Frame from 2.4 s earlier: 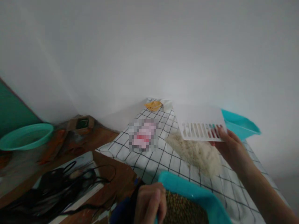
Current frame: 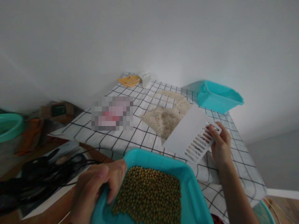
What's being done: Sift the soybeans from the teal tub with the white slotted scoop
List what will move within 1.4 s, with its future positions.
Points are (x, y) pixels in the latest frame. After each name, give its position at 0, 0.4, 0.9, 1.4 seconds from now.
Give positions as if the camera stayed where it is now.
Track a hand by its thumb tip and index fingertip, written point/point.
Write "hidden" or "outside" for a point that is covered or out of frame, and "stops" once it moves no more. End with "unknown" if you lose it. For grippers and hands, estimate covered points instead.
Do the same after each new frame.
white slotted scoop: (192, 133) (186, 134) (182, 134) (178, 135)
left hand: (104, 166)/(106, 205) (107, 164)/(108, 204) (109, 162)/(108, 202) (107, 159)/(107, 200)
right hand: (208, 127)/(210, 131) (202, 127)/(201, 130) (195, 125)/(196, 128) (191, 125)/(191, 127)

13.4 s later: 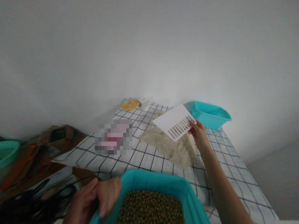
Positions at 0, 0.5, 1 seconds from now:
white slotted scoop: (175, 122) (196, 116) (185, 115)
right hand: (189, 121)/(189, 123) (209, 118)/(209, 122) (198, 118)/(198, 115)

